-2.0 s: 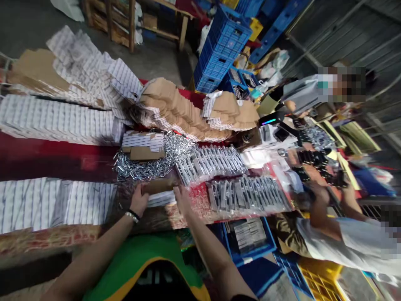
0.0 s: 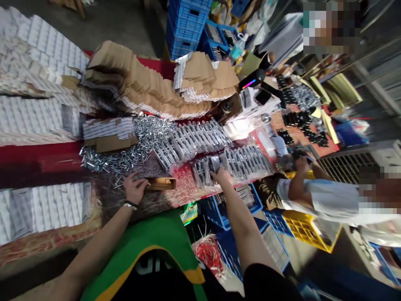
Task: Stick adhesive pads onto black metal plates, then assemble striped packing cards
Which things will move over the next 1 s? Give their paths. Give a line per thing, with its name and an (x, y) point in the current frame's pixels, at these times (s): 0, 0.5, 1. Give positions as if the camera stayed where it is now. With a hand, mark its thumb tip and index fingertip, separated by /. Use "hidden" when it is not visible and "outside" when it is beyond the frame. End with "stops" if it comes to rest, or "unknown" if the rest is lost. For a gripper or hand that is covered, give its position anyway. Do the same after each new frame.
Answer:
striped cardboard packing card: (160, 184) (153, 191) (150, 199)
plastic-wrapped metal plate: (216, 165) (154, 195) hidden
left hand: (144, 181)/(144, 182) (141, 200)/(143, 191) (143, 206)/(147, 192)
right hand: (211, 173)/(219, 172) (162, 195)/(163, 190) (163, 210)/(156, 191)

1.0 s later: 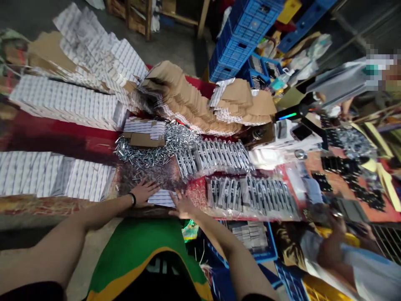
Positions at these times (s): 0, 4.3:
right hand: (170, 213)/(169, 193) (173, 192)/(174, 188)

